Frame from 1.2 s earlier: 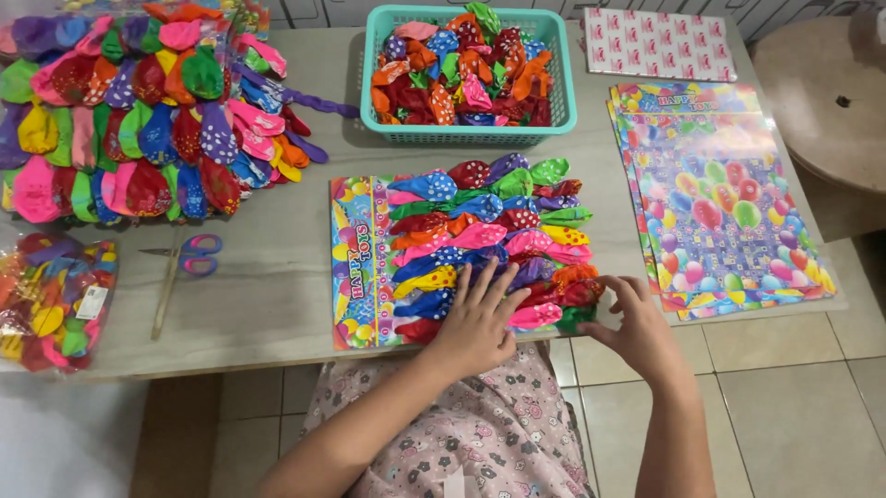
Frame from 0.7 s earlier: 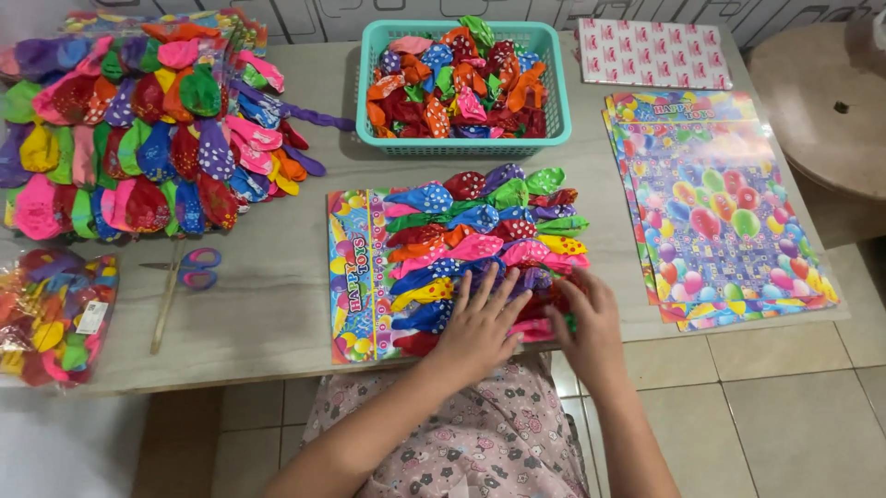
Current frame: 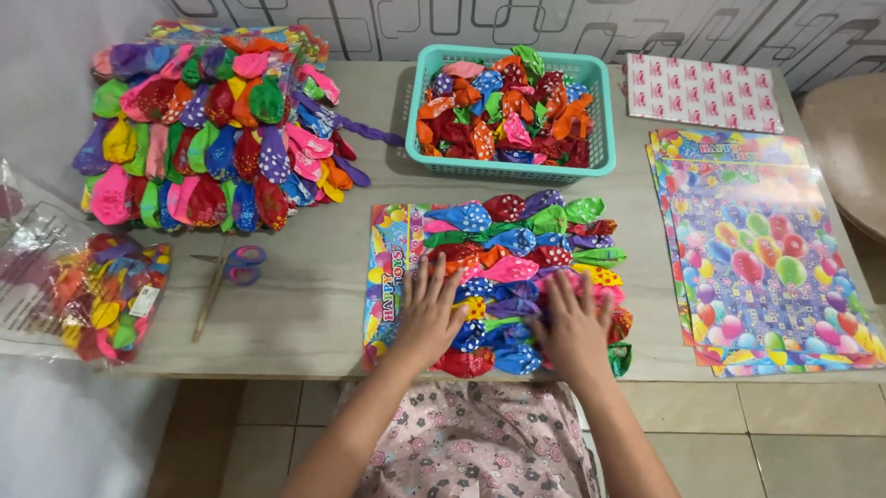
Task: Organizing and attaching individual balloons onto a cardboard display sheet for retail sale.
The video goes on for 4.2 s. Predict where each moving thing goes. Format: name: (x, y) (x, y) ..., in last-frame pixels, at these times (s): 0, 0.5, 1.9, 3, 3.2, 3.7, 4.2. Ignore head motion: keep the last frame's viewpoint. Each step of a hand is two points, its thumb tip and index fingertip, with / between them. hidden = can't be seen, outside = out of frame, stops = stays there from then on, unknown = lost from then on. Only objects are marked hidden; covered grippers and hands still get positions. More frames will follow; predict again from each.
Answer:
cardboard display sheet filled with polka-dot balloons: (496, 286) (496, 286) (496, 286) (477, 283) (453, 275) (420, 225) (454, 187)
left hand: (468, 305)/(463, 271) (532, 261)/(528, 206) (503, 258)/(484, 219) (422, 211)/(427, 202) (418, 179)/(424, 185) (375, 124)/(375, 78) (320, 222)/(355, 220)
right hand: (526, 323)/(545, 282) (546, 241)/(545, 192) (524, 260)/(544, 222) (560, 192)/(555, 158) (546, 199)/(540, 180) (536, 207)/(522, 204) (539, 202)/(533, 187)

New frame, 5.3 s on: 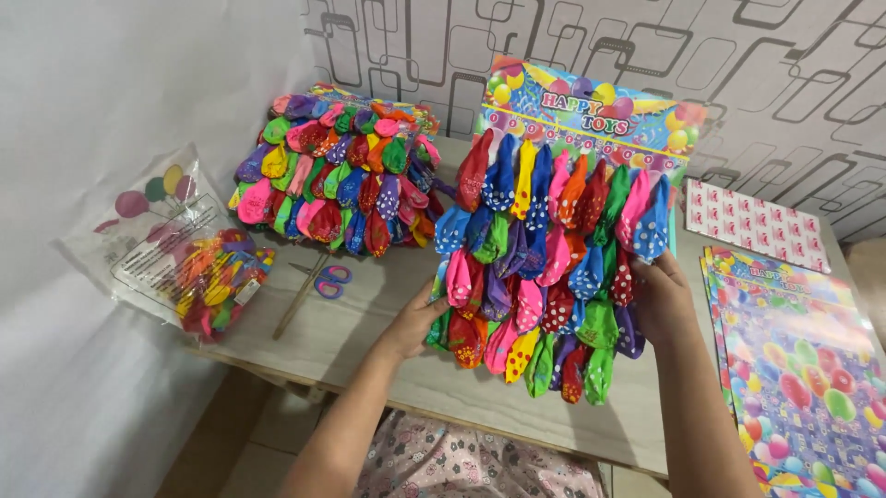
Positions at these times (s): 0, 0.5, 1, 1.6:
cardboard display sheet filled with polka-dot balloons: (561, 235) (508, 239) (375, 161) (329, 159)
left hand: (452, 298)/(456, 268) (421, 291)/(419, 262) (290, 191)/(291, 172) (254, 184)/(206, 182)
right hand: (630, 266)/(634, 237) (570, 271)/(584, 226) (440, 181)/(453, 137) (396, 150)/(423, 136)

